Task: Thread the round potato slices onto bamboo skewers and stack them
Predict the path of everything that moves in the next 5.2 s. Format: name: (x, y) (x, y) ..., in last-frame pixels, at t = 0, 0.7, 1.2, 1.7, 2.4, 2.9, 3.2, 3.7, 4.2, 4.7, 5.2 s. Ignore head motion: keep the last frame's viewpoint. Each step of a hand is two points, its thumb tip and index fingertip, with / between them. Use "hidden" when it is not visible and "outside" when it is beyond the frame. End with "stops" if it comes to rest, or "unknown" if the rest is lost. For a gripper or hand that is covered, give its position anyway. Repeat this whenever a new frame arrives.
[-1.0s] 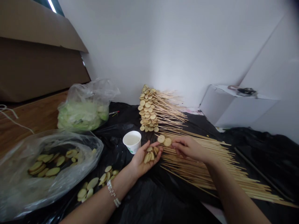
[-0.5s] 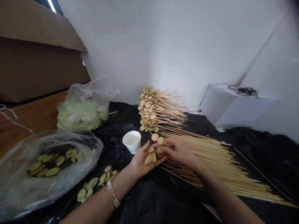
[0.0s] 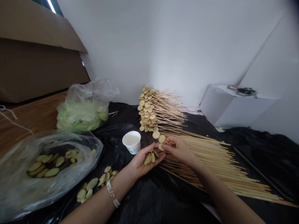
bamboo skewer with potato slices: (162, 139) (173, 143) (173, 147) (173, 148) (170, 147) (169, 148) (168, 149) (167, 149) (171, 138) (174, 110) (152, 104)
single round potato slice: (161, 147) (155, 144) (154, 144) (153, 143) (152, 144) (153, 145) (153, 145) (153, 145) (157, 132) (165, 102) hidden
left hand: (155, 144)/(160, 144) (155, 146)/(154, 144) (154, 145)/(153, 144) (154, 144)/(153, 144) (154, 145)/(152, 145) (155, 145)/(153, 146) stops
right hand: (162, 146)/(164, 148) (177, 143)/(176, 147) (178, 147)/(178, 152) (178, 147)/(178, 152) (175, 147)/(173, 152) (174, 148)/(174, 153) (175, 149)/(173, 154) (173, 149)/(171, 154) (180, 140)/(179, 143) (182, 115)/(181, 115) (154, 105)/(152, 105)

